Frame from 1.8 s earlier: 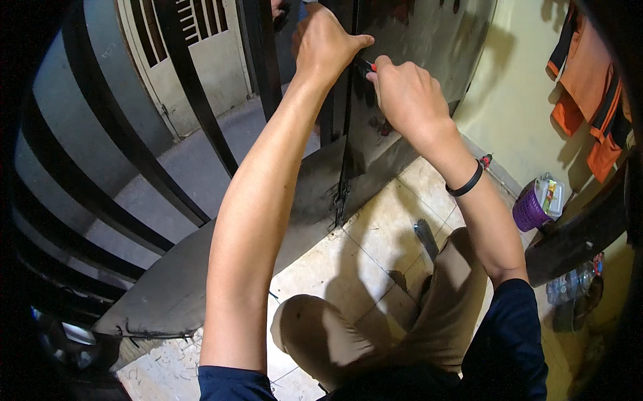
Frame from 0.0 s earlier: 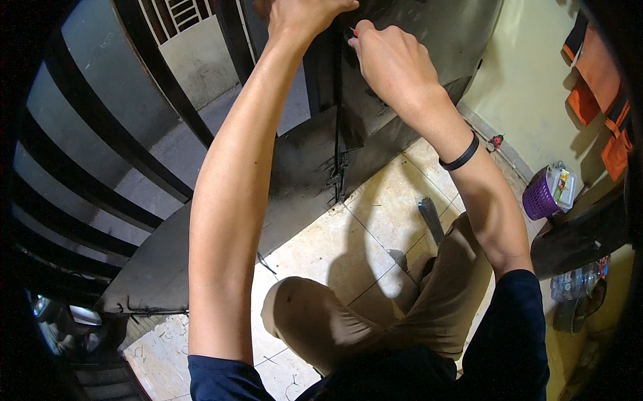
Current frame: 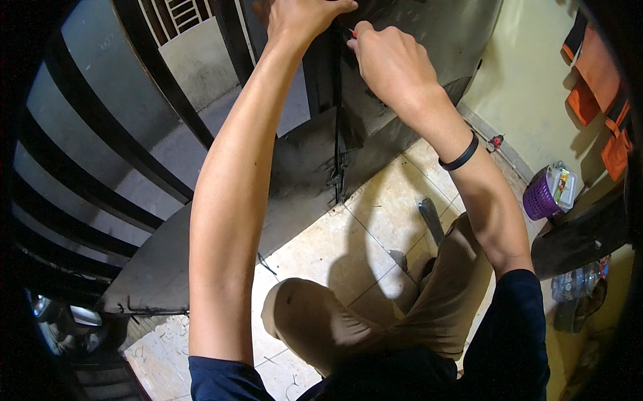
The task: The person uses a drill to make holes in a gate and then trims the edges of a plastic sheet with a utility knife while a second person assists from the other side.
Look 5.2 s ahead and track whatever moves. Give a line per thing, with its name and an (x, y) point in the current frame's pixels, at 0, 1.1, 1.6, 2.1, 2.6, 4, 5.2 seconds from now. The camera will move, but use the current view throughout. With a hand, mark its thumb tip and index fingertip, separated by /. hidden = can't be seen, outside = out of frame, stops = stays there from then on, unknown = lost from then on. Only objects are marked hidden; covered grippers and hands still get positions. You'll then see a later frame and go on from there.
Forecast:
red utility knife: (355, 34) hidden (361, 109) (432, 144) (422, 139) hidden hidden
dark glossy plastic sheet: (437, 45) (428, 29) (425, 37) (417, 24) (407, 22) outside outside
left hand: (348, 4)/outside (347, 6)/outside (361, 8)/(314, 5) (346, 42)/(274, 14) (347, 43)/(303, 27) (349, 35)/(302, 22) (344, 16)/(296, 16)
right hand: (368, 45)/(370, 43) (363, 53)/(368, 52) (367, 113)/(373, 118) (415, 144)/(430, 149) (403, 142)/(417, 144) (336, 14)/outside (367, 39)/outside

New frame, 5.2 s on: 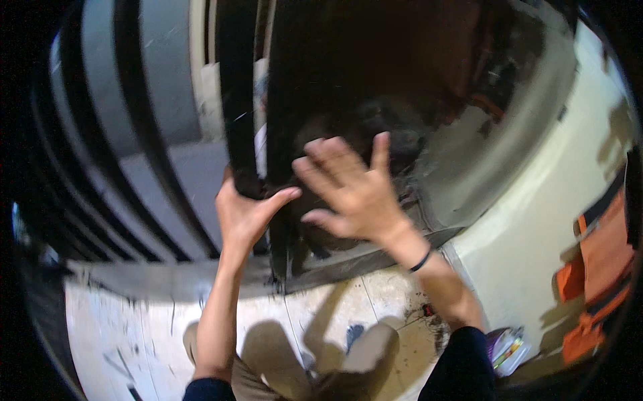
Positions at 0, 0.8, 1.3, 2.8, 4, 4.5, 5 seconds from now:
dark glossy plastic sheet: (422, 115) (396, 127) (385, 141) (338, 195) (345, 164) (364, 158) (383, 147)
left hand: (294, 191)/(260, 168) (302, 200)/(246, 165) (303, 224)/(250, 198) (298, 262)/(288, 269) (302, 217)/(241, 181) (305, 226)/(244, 191) (300, 201)/(253, 189)
right hand: (310, 219)/(301, 163) (326, 199)/(302, 173) (322, 205)/(302, 174) (314, 209)/(303, 153) unknown

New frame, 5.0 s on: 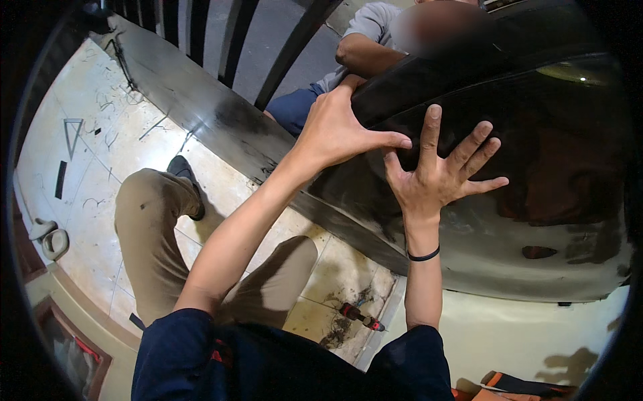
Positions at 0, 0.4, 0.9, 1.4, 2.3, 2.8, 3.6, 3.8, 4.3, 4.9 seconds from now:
dark glossy plastic sheet: (502, 185) (499, 194) (510, 205) (411, 220) (373, 235) (376, 241) (391, 225) (385, 234) (395, 235) (477, 211)
left hand: (406, 144)/(368, 89) (392, 132)/(375, 90) (389, 123)/(377, 95) (408, 140)/(384, 109) (407, 139)/(370, 102) (409, 141)/(366, 104) unknown
right hand: (386, 142)/(423, 106) (378, 133)/(418, 97) (358, 153)/(408, 109) (281, 203)/(295, 195) (299, 219)/(289, 217) (309, 243)/(301, 240) (308, 176)/(294, 182) (306, 175)/(294, 178) (305, 175)/(296, 180) (347, 231)/(359, 228)

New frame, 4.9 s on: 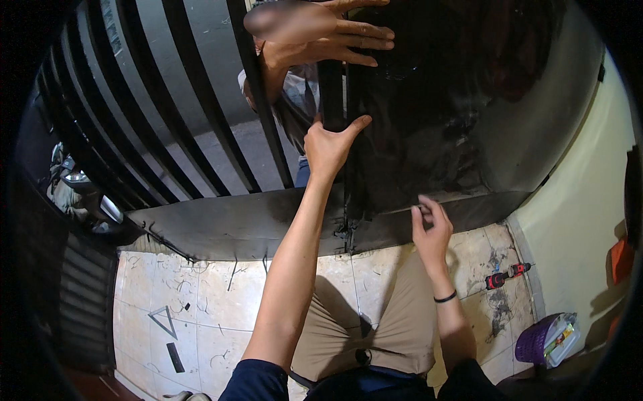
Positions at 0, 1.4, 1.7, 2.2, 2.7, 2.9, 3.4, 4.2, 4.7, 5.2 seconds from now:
red utility knife: hidden hidden hidden hidden hidden hidden hidden hidden (421, 350) (406, 353)
dark glossy plastic sheet: (462, 100) (417, 82) (435, 76) (470, 6) (483, 43) (483, 52) (487, 50) (490, 57) (398, 136) (403, 140)
left hand: (366, 119)/(320, 117) (377, 130)/(347, 121) (378, 130)/(351, 116) (370, 109)/(340, 105) (348, 106)/(327, 92) (357, 70)/(328, 62) (372, 70)/(358, 58) (372, 74)/(355, 57) (322, 64)/(309, 51) (296, 62)/(299, 40)
right hand: (415, 208)/(422, 199) (393, 117)/(368, 107) (393, 119)/(370, 112) (394, 135)/(355, 102) (389, 139)/(360, 92) (384, 136)/(363, 96) (387, 134)/(365, 94) (425, 94)/(406, 52) (462, 345)/(480, 343) (409, 350)/(422, 350)

